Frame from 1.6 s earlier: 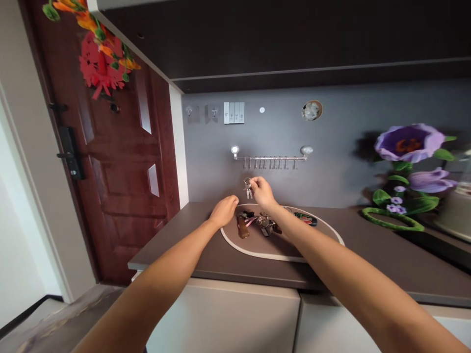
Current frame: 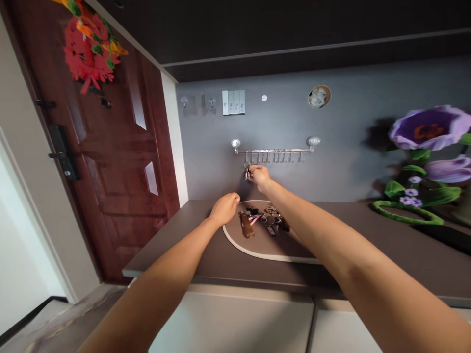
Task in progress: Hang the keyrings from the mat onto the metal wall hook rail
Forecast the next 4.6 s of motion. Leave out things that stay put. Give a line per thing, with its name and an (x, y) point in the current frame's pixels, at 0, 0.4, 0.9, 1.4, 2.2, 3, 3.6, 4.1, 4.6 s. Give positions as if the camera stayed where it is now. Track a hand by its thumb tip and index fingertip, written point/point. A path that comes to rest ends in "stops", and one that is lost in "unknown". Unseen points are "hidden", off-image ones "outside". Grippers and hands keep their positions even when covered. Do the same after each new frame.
keyring with brown leather fob: (247, 225) (247, 225) (247, 225) (247, 225) (246, 218) (243, 205) (242, 204) (245, 204) (247, 205)
left hand: (239, 199)/(240, 202) (239, 201)/(242, 203) (239, 211)/(243, 211) (238, 213)/(241, 215) (239, 202)/(239, 204) (236, 196)/(238, 198) (235, 191)/(237, 193) (239, 192)/(241, 194) (242, 193)/(244, 194)
right hand: (250, 170)/(249, 169) (253, 176)/(251, 175) (255, 206)/(250, 204) (253, 210)/(248, 212) (246, 206)/(245, 206) (253, 199)/(246, 197) (249, 204)/(246, 205) (248, 196)/(245, 196) (249, 196)/(248, 199)

